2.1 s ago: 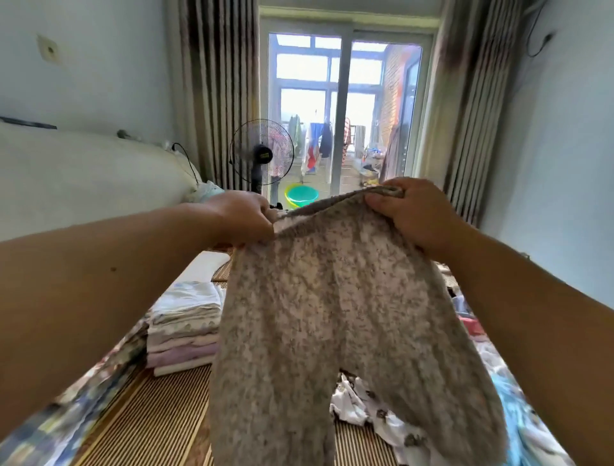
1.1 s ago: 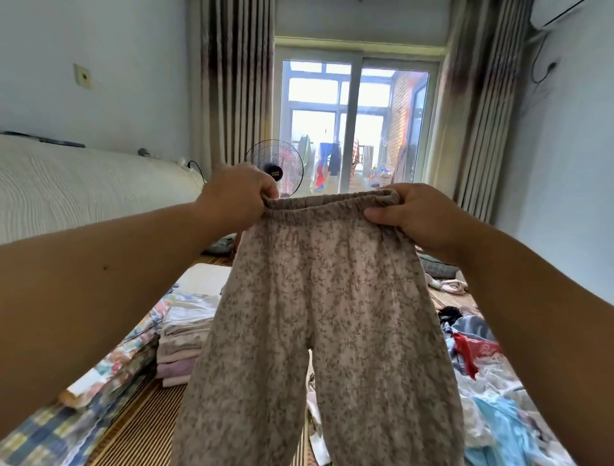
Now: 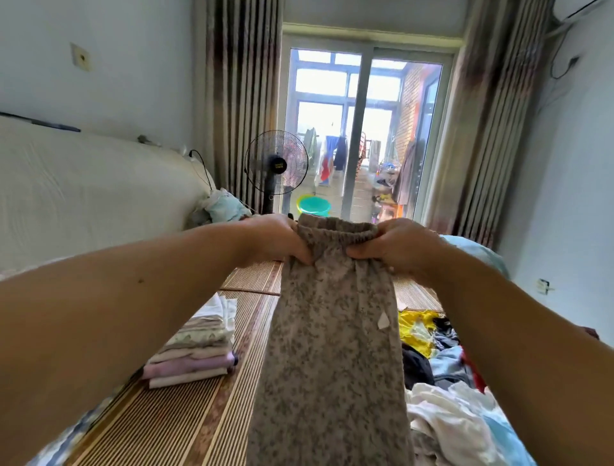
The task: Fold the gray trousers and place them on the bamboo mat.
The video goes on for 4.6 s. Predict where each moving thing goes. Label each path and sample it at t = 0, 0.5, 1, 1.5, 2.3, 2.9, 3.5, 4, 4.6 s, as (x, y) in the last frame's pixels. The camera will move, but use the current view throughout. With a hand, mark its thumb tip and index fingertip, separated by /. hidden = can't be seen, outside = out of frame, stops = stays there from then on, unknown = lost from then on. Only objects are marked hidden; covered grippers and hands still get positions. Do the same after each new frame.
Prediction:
gray floral trousers: (331, 346) (305, 287) (287, 384) outside outside outside outside outside outside
left hand: (313, 262)/(307, 255) (304, 213)/(309, 219) (282, 420)/(284, 410) outside outside/(262, 443) outside (210, 436)/(220, 446) outside/(224, 442) outside/(210, 437)
right hand: (343, 254)/(347, 246) (330, 225)/(332, 221) (306, 427)/(303, 406) outside outside/(275, 451) outside (305, 425)/(304, 410) (268, 462)/(288, 429) outside/(279, 440)

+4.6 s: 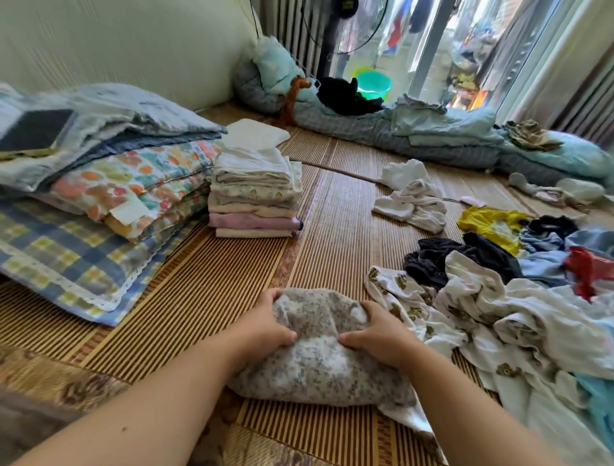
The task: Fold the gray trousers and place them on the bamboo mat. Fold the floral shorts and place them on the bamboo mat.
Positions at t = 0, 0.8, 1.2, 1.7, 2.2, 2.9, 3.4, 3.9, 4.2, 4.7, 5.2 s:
gray floral trousers: (317, 351) (263, 135) (261, 177) (258, 163) stops
white teddy-bear print shorts: (414, 312) (414, 312) (414, 312) (414, 312) (403, 334) (358, 316) (430, 259) (363, 357) (375, 359) (390, 322) (410, 284)
left hand: (296, 336)/(283, 288) (235, 125)/(237, 101) (243, 164)/(228, 165) (319, 200)/(311, 176) (432, 424)/(429, 398) (283, 320)/(287, 329) (370, 334)/(379, 313) (336, 277)/(347, 280) (364, 265)/(377, 266) (393, 255)/(398, 235) (404, 192)/(397, 185)
right hand: (335, 335)/(353, 303) (289, 123)/(286, 110) (281, 166)/(275, 161) (366, 206)/(369, 186) (434, 412)/(435, 389) (440, 336)/(436, 306) (498, 204)/(489, 180) (395, 390)/(385, 356) (374, 313)/(362, 283) (438, 244)/(431, 260) (583, 221)/(565, 232)

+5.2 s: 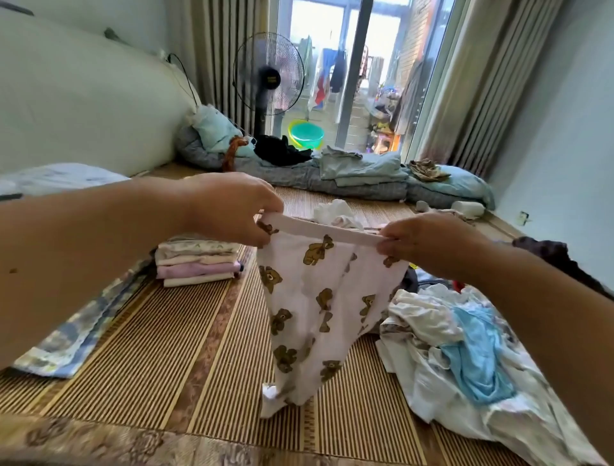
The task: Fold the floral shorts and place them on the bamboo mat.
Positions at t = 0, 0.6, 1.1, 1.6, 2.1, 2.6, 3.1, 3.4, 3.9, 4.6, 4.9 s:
white teddy-bear print shorts: (317, 298) (338, 302) (311, 284) (249, 265) (279, 254) (301, 257) (299, 269) (308, 266) (299, 278) (300, 258) (290, 324)
left hand: (275, 238)/(268, 235) (343, 211)/(322, 219) (289, 147)/(264, 160) (294, 133)/(266, 137) (249, 137)/(219, 146) (261, 123)/(254, 129) (320, 124)/(331, 143) (311, 184)/(308, 171) (291, 177)/(294, 181) (284, 265)/(276, 265) (265, 378)/(267, 380)
right hand: (373, 243)/(375, 249) (355, 200)/(381, 208) (398, 168)/(417, 180) (274, 221)/(274, 230) (344, 157)/(356, 173) (359, 130)/(367, 134) (315, 142)/(317, 153) (334, 153)/(324, 148) (323, 167)/(317, 169) (312, 269)/(311, 266) (304, 384)/(303, 373)

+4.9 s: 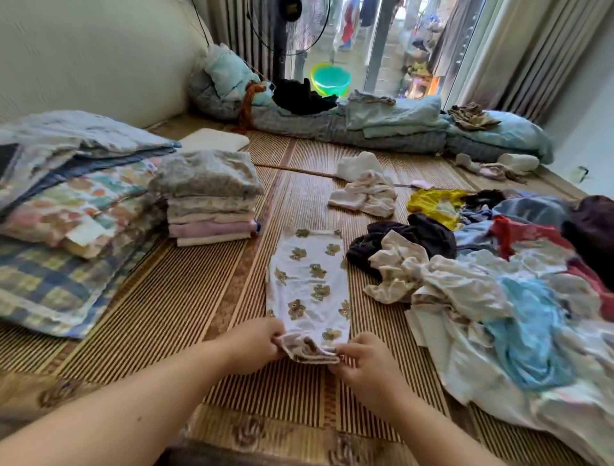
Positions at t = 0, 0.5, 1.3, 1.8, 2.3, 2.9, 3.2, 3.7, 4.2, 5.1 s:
white teddy-bear print shorts: (309, 293) (304, 319) (303, 314) (299, 313) (301, 315) (269, 277) (213, 160) (208, 169) (216, 161) (216, 161)
black dotted trousers: (403, 238) (403, 238) (403, 238) (403, 238) (403, 238) (403, 238) (403, 238) (403, 238) (403, 238) (413, 226)
left hand: (282, 349)/(283, 353) (288, 318)/(287, 320) (263, 354)/(263, 366) (277, 284)/(281, 286) (286, 295)/(269, 297) (244, 264)/(260, 251) (191, 154)/(195, 127) (193, 168)/(191, 162) (282, 219)/(287, 199) (365, 223)/(362, 217)
right hand: (324, 359)/(323, 346) (328, 310)/(324, 321) (342, 359)/(328, 357) (339, 281)/(332, 283) (314, 294)/(331, 302) (288, 284)/(282, 259) (246, 148)/(243, 137) (229, 165)/(228, 165) (326, 256)/(325, 233) (387, 320)/(391, 285)

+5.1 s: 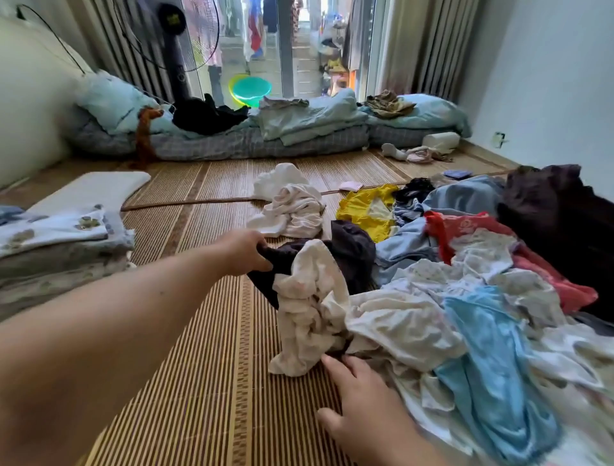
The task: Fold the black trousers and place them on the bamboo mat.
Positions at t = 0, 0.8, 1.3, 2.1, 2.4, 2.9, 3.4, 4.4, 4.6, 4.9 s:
black dotted trousers: (331, 255) (101, 366) (84, 396) outside hidden outside outside (169, 334) (166, 417) outside
left hand: (270, 266)/(266, 257) (80, 233)/(63, 190) outside unknown
right hand: (314, 405)/(316, 345) (181, 225)/(198, 258) outside unknown

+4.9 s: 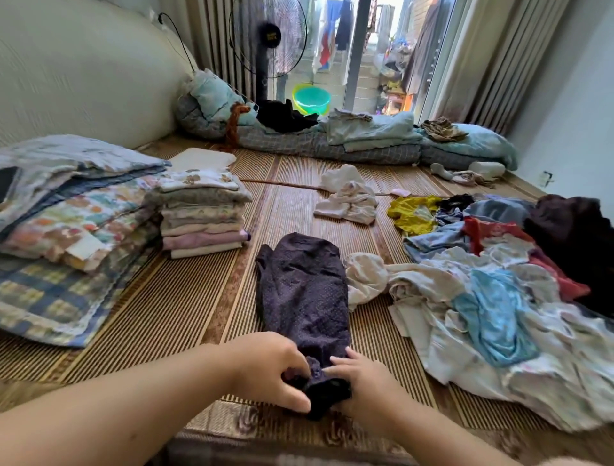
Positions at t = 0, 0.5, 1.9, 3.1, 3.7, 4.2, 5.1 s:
black dotted trousers: (305, 307) (303, 311) (281, 297) (258, 315) (253, 333) (248, 319) (202, 188)
left hand: (309, 402)/(311, 372) (286, 339)/(295, 338) (243, 260)/(246, 248) (232, 314)/(220, 280) (234, 330)/(222, 282) (220, 321)/(224, 293) (168, 190)/(174, 196)
right hand: (324, 399)/(314, 363) (329, 302)/(323, 311) (318, 259)/(328, 254) (270, 307)/(307, 279) (262, 328)/(290, 307) (275, 304)/(258, 300) (228, 180)/(215, 175)

